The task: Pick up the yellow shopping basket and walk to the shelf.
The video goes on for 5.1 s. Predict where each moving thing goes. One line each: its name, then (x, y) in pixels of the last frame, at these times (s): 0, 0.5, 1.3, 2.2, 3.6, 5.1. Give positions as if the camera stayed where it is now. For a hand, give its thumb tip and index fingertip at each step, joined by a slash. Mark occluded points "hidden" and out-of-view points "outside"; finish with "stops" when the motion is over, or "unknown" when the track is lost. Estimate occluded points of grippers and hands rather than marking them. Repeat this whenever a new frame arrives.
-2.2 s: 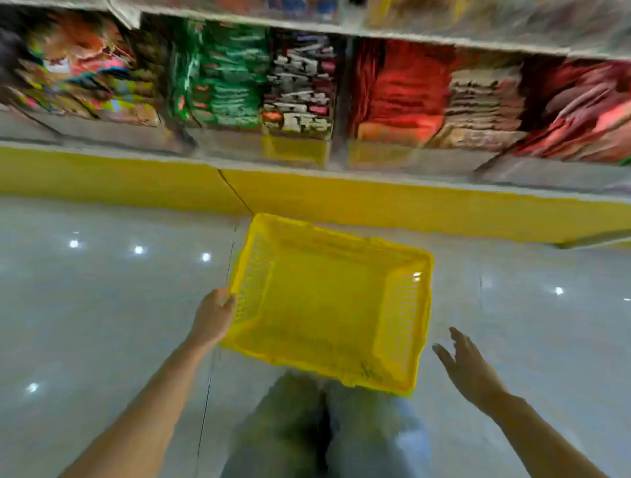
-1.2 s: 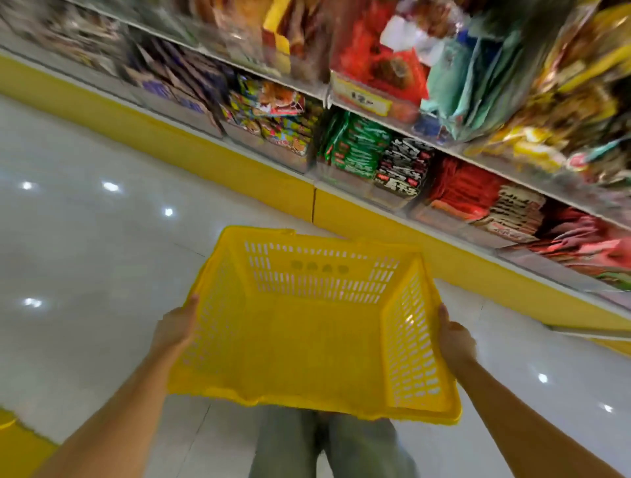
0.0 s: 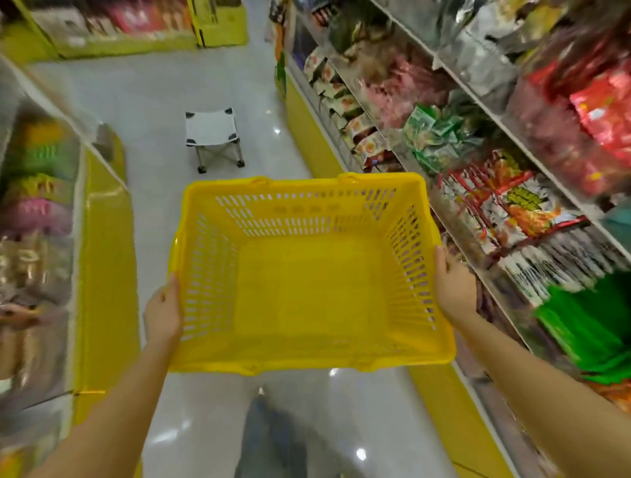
yellow shopping basket: (311, 276) (256, 149) (198, 60) (196, 14) (236, 46) (252, 104)
left hand: (172, 276)/(182, 289) (153, 149)/(163, 171) (122, 64)/(130, 84) (147, 2)/(150, 19) (212, 30)/(210, 40) (240, 87)/(238, 89)
right hand: (437, 246)/(433, 275) (358, 133)/(355, 154) (271, 49)/(270, 60) (256, 20)/(258, 40) (267, 62)/(265, 74) (275, 124)/(280, 128)

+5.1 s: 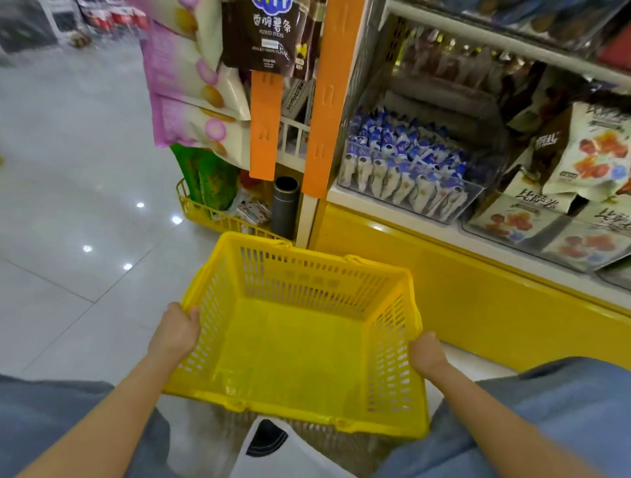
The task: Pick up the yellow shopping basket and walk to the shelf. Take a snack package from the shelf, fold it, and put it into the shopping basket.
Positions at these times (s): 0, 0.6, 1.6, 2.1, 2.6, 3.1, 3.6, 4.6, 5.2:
yellow shopping basket: (301, 340) (310, 314) stops
blue and white cookie packet: hidden hidden (351, 187) (334, 243) (348, 225) (331, 240) (329, 248) (336, 234) (326, 215)
left hand: (193, 310)/(179, 317) (362, 152)/(371, 128) (354, 176)/(359, 189) (337, 210)/(336, 220) (350, 227)/(340, 217) (325, 220)/(331, 221) (333, 220)/(336, 224) (343, 229)/(339, 219) (320, 215)/(327, 196)
right hand: (413, 343)/(421, 339) (384, 119)/(377, 116) (375, 169)/(376, 169) (338, 215)/(338, 223) (366, 206)/(364, 212) (330, 240)/(339, 207) (339, 225)/(339, 229) (352, 217)/(352, 208) (341, 222)/(335, 218)

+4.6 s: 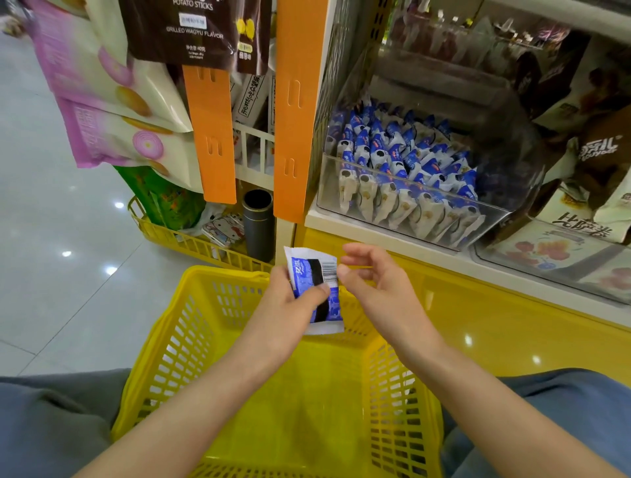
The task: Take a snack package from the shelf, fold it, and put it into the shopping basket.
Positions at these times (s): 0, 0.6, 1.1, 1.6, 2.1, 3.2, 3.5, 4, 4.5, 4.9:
blue and white cookie packet: (315, 289) (300, 264) (327, 272) (325, 275) (327, 283) (331, 294) (312, 287) (341, 286) (309, 223) (299, 203)
left hand: (326, 281)/(319, 266) (293, 264)/(301, 239) (326, 275)/(332, 242) (320, 264)/(320, 244) (308, 267)/(316, 263) (318, 295)/(324, 263) (294, 273)/(307, 267) (347, 300)/(355, 279) (316, 217)/(317, 208) (304, 193)/(305, 187)
right hand: (337, 262)/(336, 247) (321, 274)/(314, 264) (344, 254)/(341, 250) (327, 270)/(328, 254) (314, 293)/(318, 265) (336, 274)/(324, 262) (318, 281)/(316, 249) (363, 250)/(350, 271) (378, 139)/(369, 134) (345, 154)/(350, 162)

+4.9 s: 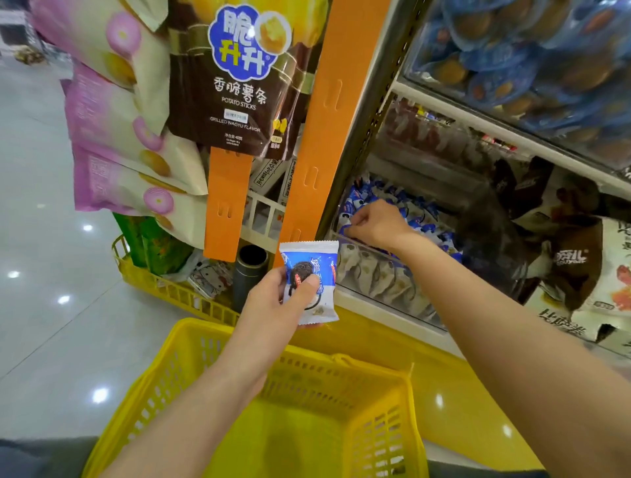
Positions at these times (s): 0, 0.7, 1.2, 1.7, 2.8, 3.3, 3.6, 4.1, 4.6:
blue and white cookie packet: (310, 282) (324, 294) (342, 327) (407, 206) (336, 252) stops
blue and white cookie packet: hidden (356, 320) (340, 373) (315, 302) (331, 315) (325, 359) (325, 370) (329, 325) (329, 364)
left hand: (314, 272)/(316, 265) (320, 287)/(333, 281) (350, 321)/(357, 331) (323, 303)/(313, 289) (324, 300)/(330, 302) (326, 319)/(327, 332) (323, 326)/(328, 340) (303, 310)/(309, 313) (315, 322)/(322, 327)
right hand: (346, 228)/(350, 235) (369, 303)/(373, 308) (348, 310)/(347, 317) (415, 201)/(415, 208) (343, 282)/(345, 272) (334, 320)/(334, 339) (329, 334)/(332, 337) (353, 325)/(354, 314) (327, 340)/(326, 326)

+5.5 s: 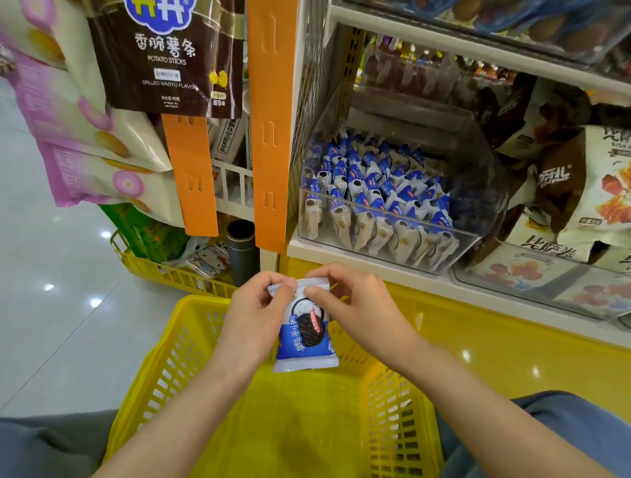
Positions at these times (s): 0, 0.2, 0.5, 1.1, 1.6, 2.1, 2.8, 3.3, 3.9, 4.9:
blue and white cookie packet: (304, 325) (310, 319) (300, 278) (309, 272) (314, 287) (310, 293) (301, 285) (290, 241) (279, 227) (308, 259)
left hand: (292, 278)/(299, 288) (299, 278)/(303, 285) (272, 263)/(304, 288) (302, 277)/(299, 250) (306, 290)/(308, 252) (293, 279)/(302, 277) (297, 271)/(310, 266) (295, 252)/(299, 242) (286, 233)/(286, 229) (318, 269)/(333, 266)
right hand: (304, 285)/(299, 284) (311, 279)/(308, 284) (310, 284)/(308, 282) (309, 282)/(303, 268) (308, 285)/(305, 278) (298, 291)/(304, 279) (301, 300)/(302, 273) (360, 178)/(351, 172) (340, 184)/(346, 196) (348, 243)/(335, 248)

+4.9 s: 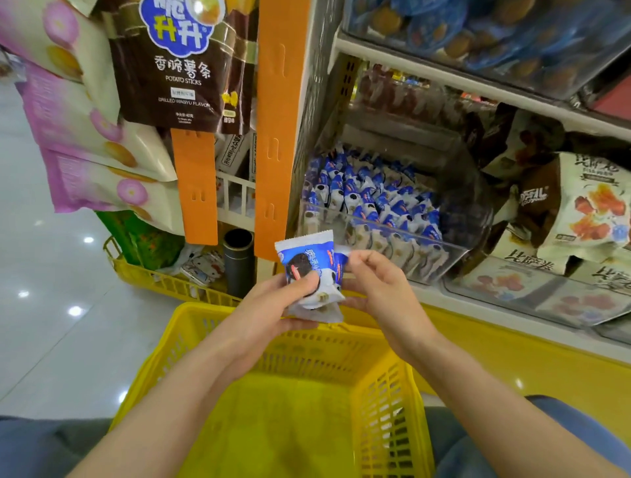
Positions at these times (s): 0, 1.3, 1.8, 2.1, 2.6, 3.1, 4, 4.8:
blue and white cookie packet: (311, 268) (332, 222) stops
blue and white cookie packet: (328, 294) (296, 273) (304, 278) (320, 303) (311, 321) (322, 268) (318, 320) (298, 278)
left hand: (320, 277)/(332, 275) (296, 255)/(294, 253) (306, 270)/(299, 254) (326, 299)/(324, 278) (309, 275)/(317, 292) (299, 273)/(303, 264) (306, 276)/(319, 285) (282, 261)/(305, 267)
right hand: (347, 253)/(335, 259) (326, 197)/(341, 207) (330, 198)/(324, 199) (323, 265)/(319, 273) (310, 289)/(313, 287) (349, 260)/(345, 262) (310, 281)/(315, 284) (303, 303)/(305, 302)

